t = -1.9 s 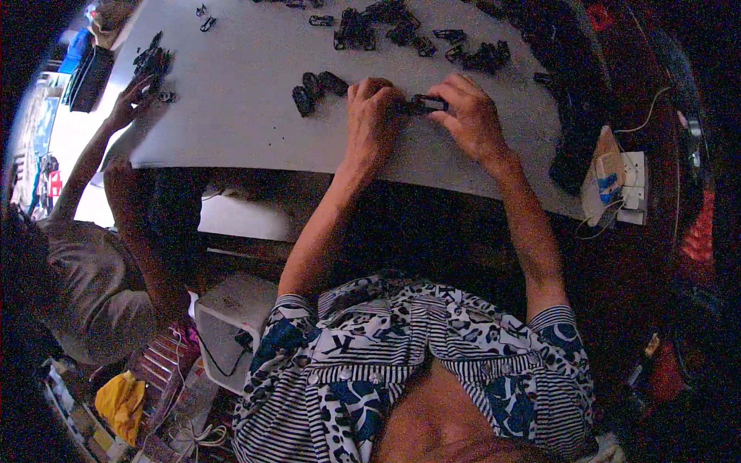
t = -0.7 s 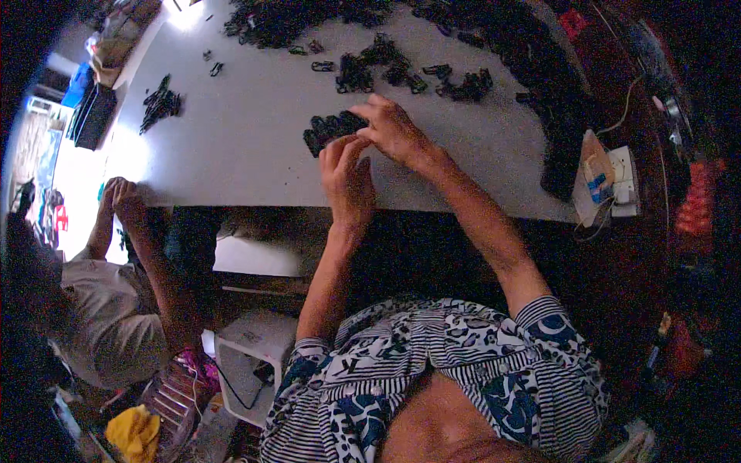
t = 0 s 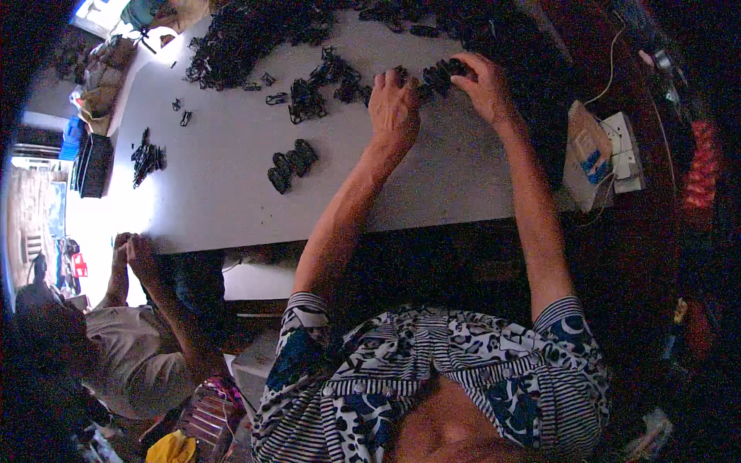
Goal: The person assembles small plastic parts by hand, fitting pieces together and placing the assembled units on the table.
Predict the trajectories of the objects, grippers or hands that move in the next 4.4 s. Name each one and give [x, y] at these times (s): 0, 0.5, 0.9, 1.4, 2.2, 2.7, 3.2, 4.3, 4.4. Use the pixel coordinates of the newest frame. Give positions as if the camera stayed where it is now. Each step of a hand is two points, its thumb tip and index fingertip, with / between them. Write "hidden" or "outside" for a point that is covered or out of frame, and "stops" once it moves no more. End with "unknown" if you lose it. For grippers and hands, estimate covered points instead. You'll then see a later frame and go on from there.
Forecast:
black plastic buckle shell: [401, 76] [412, 125] [411, 131] [411, 131] [380, 149] [367, 152] [263, 163] stops
black plastic buckle shell: [459, 67] [450, 111] [445, 124] [456, 126] [444, 126] [436, 126] stops
black plastic clip frame: hidden [394, 81] [389, 71] [388, 115] [370, 150] hidden hidden hidden hidden
left hand: [413, 95]/[412, 81] [406, 130]/[404, 119] [391, 83]/[391, 73] [383, 117]/[382, 105] [371, 155]/[367, 142] [369, 162]/[361, 144] [339, 164]/[338, 145] [389, 123]/[385, 111] [390, 140]/[389, 128]
right hand: [452, 79]/[452, 58] [453, 111]/[439, 96] [438, 128]/[432, 109] [454, 133]/[452, 113] [396, 148]/[388, 131] [389, 153]/[384, 139] [369, 131]/[369, 116] [436, 135]/[439, 117] [432, 135]/[435, 117]

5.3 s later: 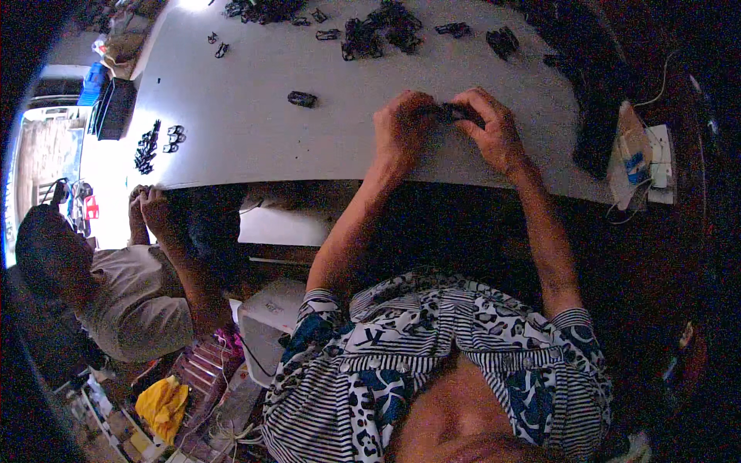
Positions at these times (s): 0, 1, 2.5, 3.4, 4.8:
black plastic buckle shell: [460, 112] [419, 106] [319, 104] stops
black plastic buckle shell: hidden hidden [501, 50] hidden [481, 84]
black plastic clip frame: hidden hidden [426, 37] hidden [454, 78]
left hand: [425, 116]/[429, 106] [403, 115]/[398, 98] [429, 45]/[438, 38] [459, 159]/[475, 141] [451, 71]/[455, 60]
right hand: [459, 121]/[457, 102] [427, 116]/[426, 96] [493, 48]/[493, 41] [461, 68]/[458, 51] [462, 93]/[462, 75]

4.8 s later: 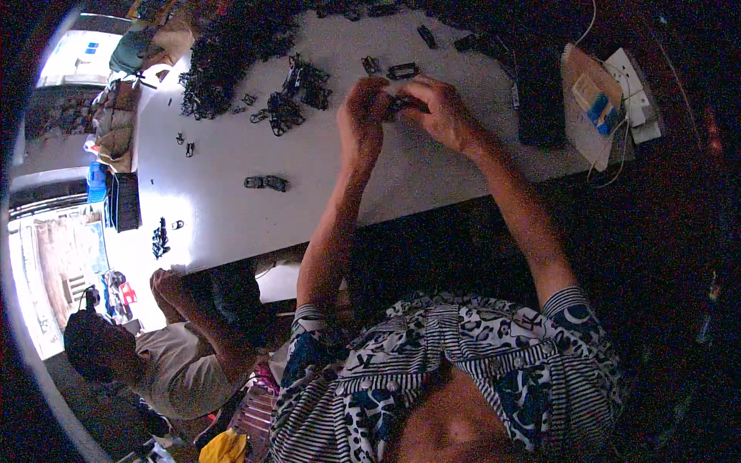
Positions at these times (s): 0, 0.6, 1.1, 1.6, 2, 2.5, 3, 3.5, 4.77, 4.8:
black plastic buckle shell: [408, 103] [404, 102] [397, 125] [396, 118] [398, 115] [401, 121] [355, 127] [300, 167] hidden hidden
black plastic buckle shell: [402, 71] [402, 71] [402, 71] [402, 71] [402, 71] [402, 71] [402, 71] [402, 71] [371, 81] [373, 85]
black plastic clip frame: [388, 104] [381, 113] [382, 129] hidden hidden hidden hidden hidden hidden hidden
left hand: [383, 99]/[383, 86] [374, 122]/[378, 115] [381, 133]/[377, 122] [387, 123]/[387, 114] [391, 120]/[386, 112] [392, 121]/[391, 113] [355, 168]/[354, 151] [300, 175]/[291, 157] [353, 106]/[356, 103] [356, 108]/[358, 104]
right hand: [398, 117]/[395, 98] [405, 109]/[403, 89] [401, 126]/[392, 109] [415, 116]/[401, 102] [415, 113]/[410, 100] [418, 123]/[414, 107] [367, 133]/[369, 113] [325, 120]/[311, 105] [388, 75]/[377, 61] [389, 76]/[376, 62]

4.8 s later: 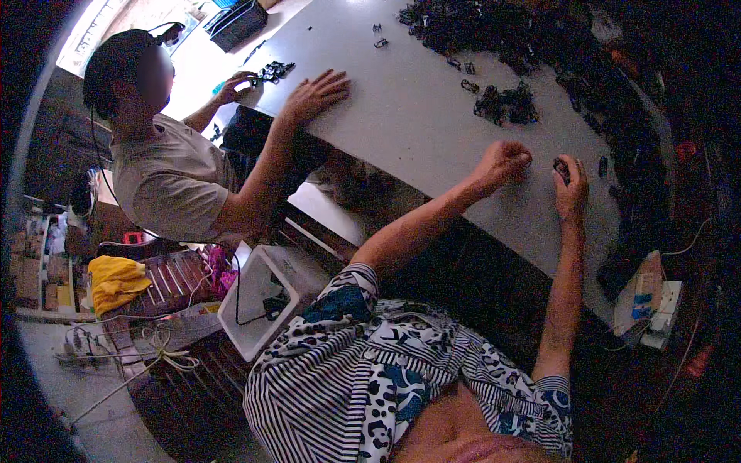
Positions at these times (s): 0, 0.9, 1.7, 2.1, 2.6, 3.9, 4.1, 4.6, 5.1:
black plastic buckle shell: [562, 169] [540, 181] [517, 177] [473, 155] [445, 126] stops
black plastic buckle shell: hidden [609, 182] [609, 182] [609, 182] [613, 180] [574, 181] stops
black plastic clip frame: [521, 161] [505, 181] hidden hidden hidden hidden hidden hidden hidden
black plastic clip frame: [470, 86] [470, 86] [470, 86] [470, 86] [483, 100] [504, 174] [506, 172] [520, 171] [517, 183]
black plastic clip frame: hidden hidden hidden hidden hidden [531, 167] [550, 153] [566, 144] [566, 144]
left hand: [526, 164]/[528, 163] [499, 185]/[502, 173] [505, 188]/[509, 175] [454, 157]/[460, 139] [480, 123]/[488, 110] [500, 174]/[511, 163] [500, 175]/[514, 163] [514, 175]/[517, 168] [513, 189]/[517, 175]
right hand: [557, 169]/[560, 154] [525, 193]/[528, 176] [520, 192]/[521, 182] [440, 156]/[446, 142] [611, 188]/[620, 177] [519, 176]/[517, 167] [542, 163]/[542, 152] [525, 182]/[523, 163] [574, 192]/[573, 175]

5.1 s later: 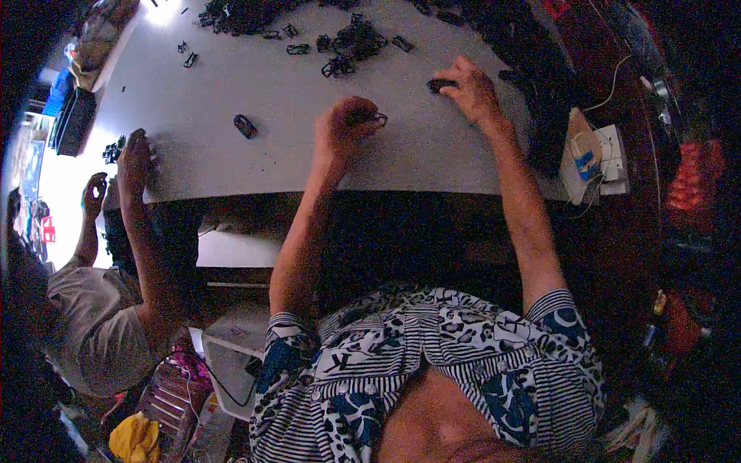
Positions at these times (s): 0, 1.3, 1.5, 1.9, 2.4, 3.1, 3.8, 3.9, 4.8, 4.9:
black plastic buckle shell: [440, 84] [363, 121] [357, 125] [299, 118] [248, 121] stops
black plastic buckle shell: hidden hidden hidden hidden hidden [472, 47] [435, 116] [428, 116] [440, 88] [431, 87]
black plastic clip frame: [375, 118] [360, 124] hidden hidden hidden hidden hidden hidden hidden hidden
black plastic clip frame: [402, 43] [402, 43] [402, 43] [402, 43] [402, 43] [402, 43] [402, 43] [402, 43] [415, 88] [412, 89]
black plastic clip frame: [298, 49] [298, 49] [298, 49] [298, 49] [301, 49] [375, 101] [331, 119] stops
left hand: [376, 125]/[373, 108] [363, 125]/[360, 112] [364, 129]/[361, 113] [307, 121]/[307, 104] [296, 58]/[304, 40] [375, 110]/[371, 96] [427, 113]/[420, 100] [420, 113]/[412, 105] [397, 91]/[396, 81] [392, 95]/[392, 80]
right hand: [448, 88]/[438, 72] [389, 126]/[379, 109] [386, 128]/[382, 116] [315, 129]/[308, 112] [410, 64]/[411, 51] [461, 50]/[463, 39] [431, 113]/[422, 103] [425, 113]/[421, 100] [438, 97]/[437, 80] [429, 94]/[427, 78]

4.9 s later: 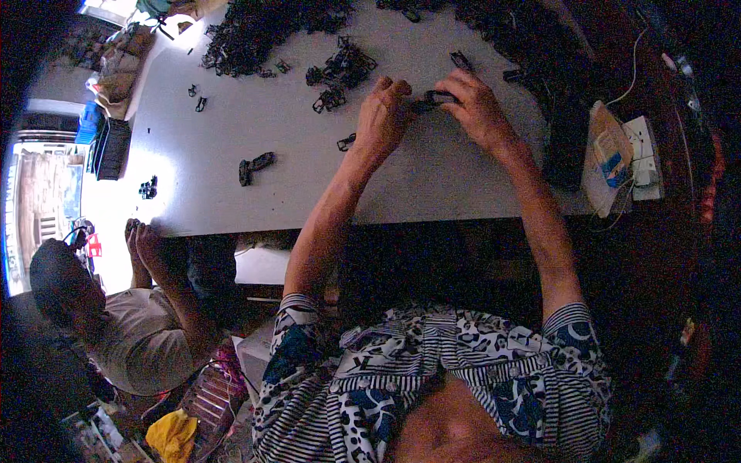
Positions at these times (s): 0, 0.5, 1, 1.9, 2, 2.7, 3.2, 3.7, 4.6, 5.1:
black plastic buckle shell: [441, 97] [425, 106] [340, 132] [289, 145] stops
black plastic buckle shell: [461, 61] [461, 61] [461, 61] [460, 76] [459, 81] [455, 95] [445, 93] [401, 131] [359, 129] [308, 137]
black plastic clip frame: [346, 142] [341, 160] [335, 178] [396, 135] [396, 133] [397, 134] [398, 133] [385, 135] hidden hidden
left hand: [409, 105]/[407, 91] [374, 129]/[371, 106] [345, 181]/[336, 171] [405, 142]/[404, 126] [403, 142]/[403, 125] [387, 147]/[380, 125] [388, 140]/[384, 125] [392, 139]/[386, 125] [362, 157]/[354, 141] [326, 170]/[318, 157]
right hand: [445, 102]/[440, 85] [431, 110]/[429, 96] [346, 143]/[343, 122] [469, 81]/[464, 66] [469, 85]/[463, 69] [468, 81]/[473, 74] [443, 102]/[454, 82] [411, 132]/[404, 117] [373, 130]/[372, 116] [308, 136]/[309, 121]

